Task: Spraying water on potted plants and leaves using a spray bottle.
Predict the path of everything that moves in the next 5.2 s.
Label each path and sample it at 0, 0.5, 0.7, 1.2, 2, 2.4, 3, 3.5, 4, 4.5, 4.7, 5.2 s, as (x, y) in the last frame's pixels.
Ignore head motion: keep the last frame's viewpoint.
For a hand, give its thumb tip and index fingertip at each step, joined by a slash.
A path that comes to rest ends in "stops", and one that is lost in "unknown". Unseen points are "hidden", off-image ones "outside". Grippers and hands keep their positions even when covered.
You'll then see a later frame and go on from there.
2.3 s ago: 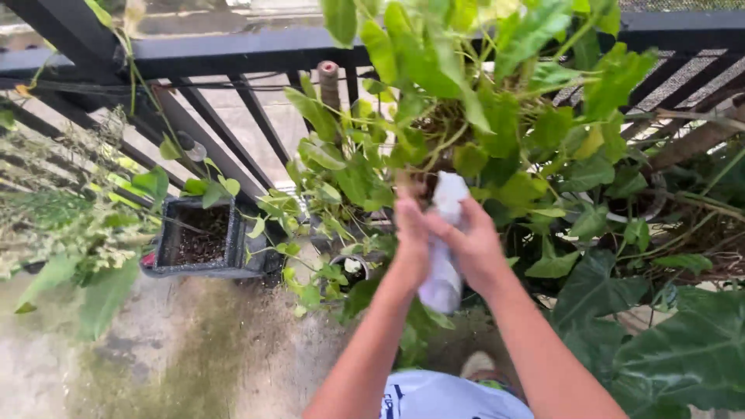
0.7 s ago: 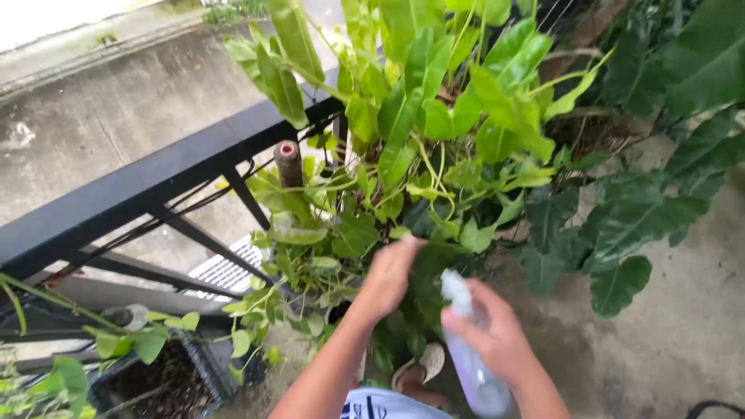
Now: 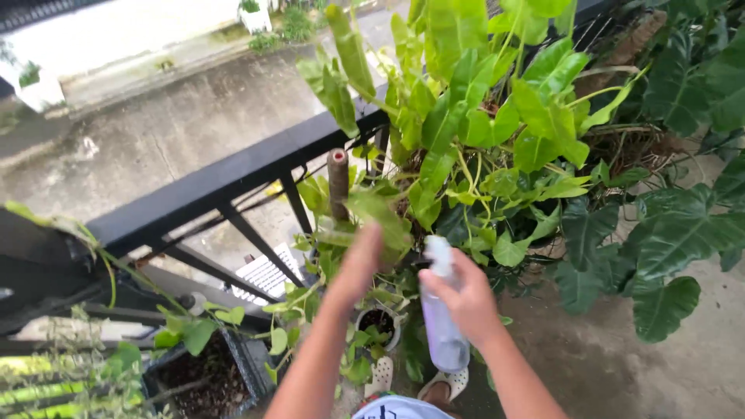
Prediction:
clear spray bottle with purple label: (443, 312) (577, 326) (656, 361) outside outside outside outside outside outside outside outside outside
left hand: (372, 224)/(384, 214) (526, 269)/(537, 276) (590, 285)/(591, 296) (625, 251)/(601, 236) outside outside outside/(715, 80) outside outside/(742, 88) outside outside outside
right hand: (424, 276)/(427, 259) (590, 296)/(583, 281) (670, 325)/(669, 309) outside outside outside outside outside outside outside outside outside

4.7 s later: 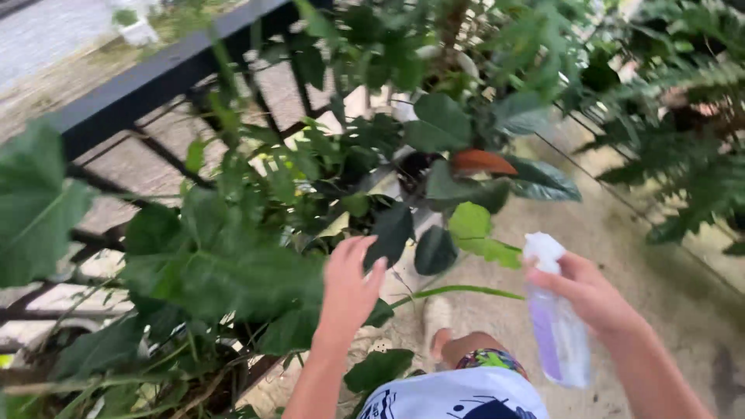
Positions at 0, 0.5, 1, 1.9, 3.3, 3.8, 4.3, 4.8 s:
clear spray bottle with purple label: (556, 317) (603, 288) (603, 273) (643, 131) outside outside outside outside
left hand: (382, 264)/(372, 238) (491, 249)/(470, 228) (474, 266)/(461, 252) (597, 164)/(551, 129) outside outside outside outside
right hand: (534, 274)/(529, 265) (586, 258)/(583, 257) (571, 268)/(550, 261) (622, 100)/(610, 92) outside outside outside outside

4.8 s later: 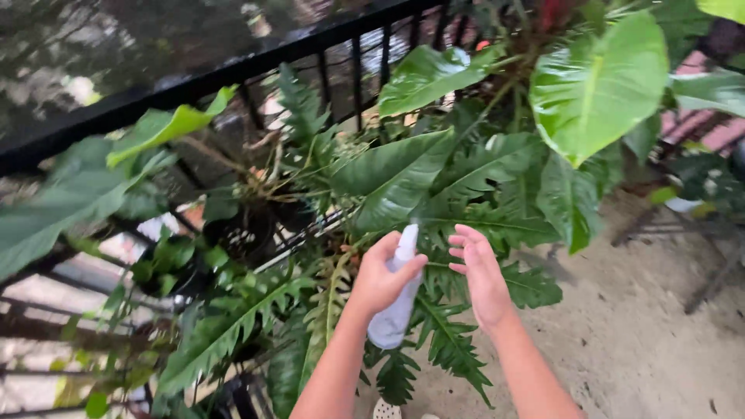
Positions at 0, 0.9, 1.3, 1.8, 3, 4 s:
clear spray bottle with purple label: (396, 293) (524, 280) (651, 271) outside outside outside
left hand: (424, 262)/(415, 250) (557, 248)/(545, 243) (690, 234)/(674, 225) outside outside outside
right hand: (473, 246)/(458, 228) (625, 261)/(604, 246) (736, 270)/(706, 256) outside outside outside

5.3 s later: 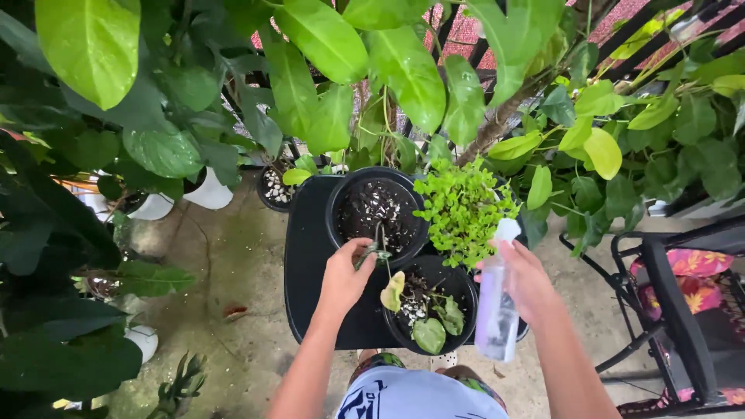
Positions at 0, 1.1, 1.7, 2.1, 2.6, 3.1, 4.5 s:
clear spray bottle with purple label: (498, 297) (425, 332) (423, 337) (463, 319) (527, 296) (575, 269) (555, 297)
left hand: (374, 256)/(367, 242) (371, 256)/(380, 251) (361, 248)/(380, 250) (358, 248)/(376, 245) (375, 246)/(362, 228) (449, 278)/(430, 256) (454, 296)/(450, 282)
right hand: (507, 241)/(495, 245) (405, 275)/(398, 279) (403, 282)/(393, 283) (456, 268)/(441, 263) (530, 246)/(508, 246) (546, 238)/(528, 240) (524, 260)/(516, 261)

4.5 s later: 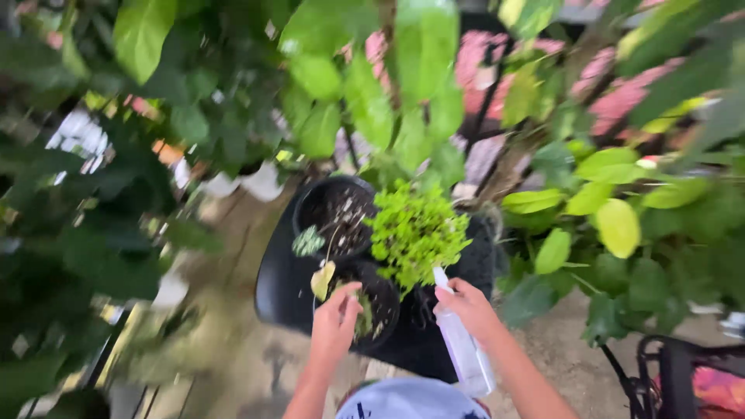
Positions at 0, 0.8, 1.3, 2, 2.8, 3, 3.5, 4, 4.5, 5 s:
clear spray bottle with purple label: (461, 338) (479, 328) outside outside outside outside outside outside outside outside
left hand: (354, 298)/(358, 286) (451, 280)/(477, 262) outside outside outside outside outside outside outside outside
right hand: (440, 291)/(438, 292) (494, 275)/(492, 259) outside outside outside outside outside outside outside outside

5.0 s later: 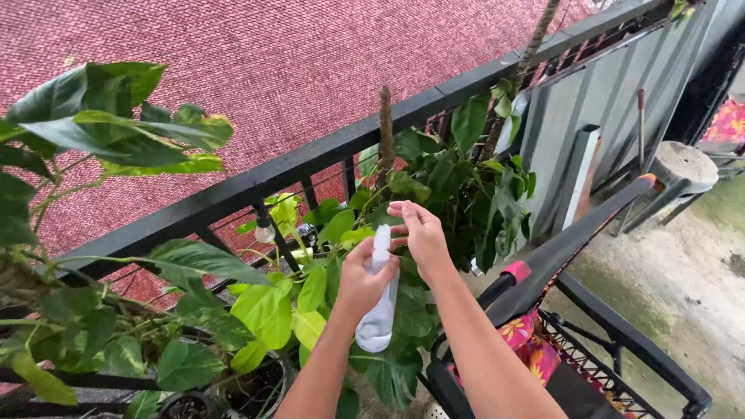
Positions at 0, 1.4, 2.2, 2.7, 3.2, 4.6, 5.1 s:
clear spray bottle with purple label: (377, 294) outside (469, 353) (472, 389) outside (590, 279) (601, 247)
left hand: (394, 259)/(388, 244) (306, 402)/(297, 391) (449, 291)/(463, 306) (418, 340)/(409, 317) (377, 371)/(375, 347) unknown
right hand: (407, 203)/(391, 205) (364, 302)/(361, 296) (471, 320)/(467, 289) (463, 367)/(457, 359) (402, 376)/(400, 373) (570, 216)/(559, 224) (602, 191)/(588, 204)

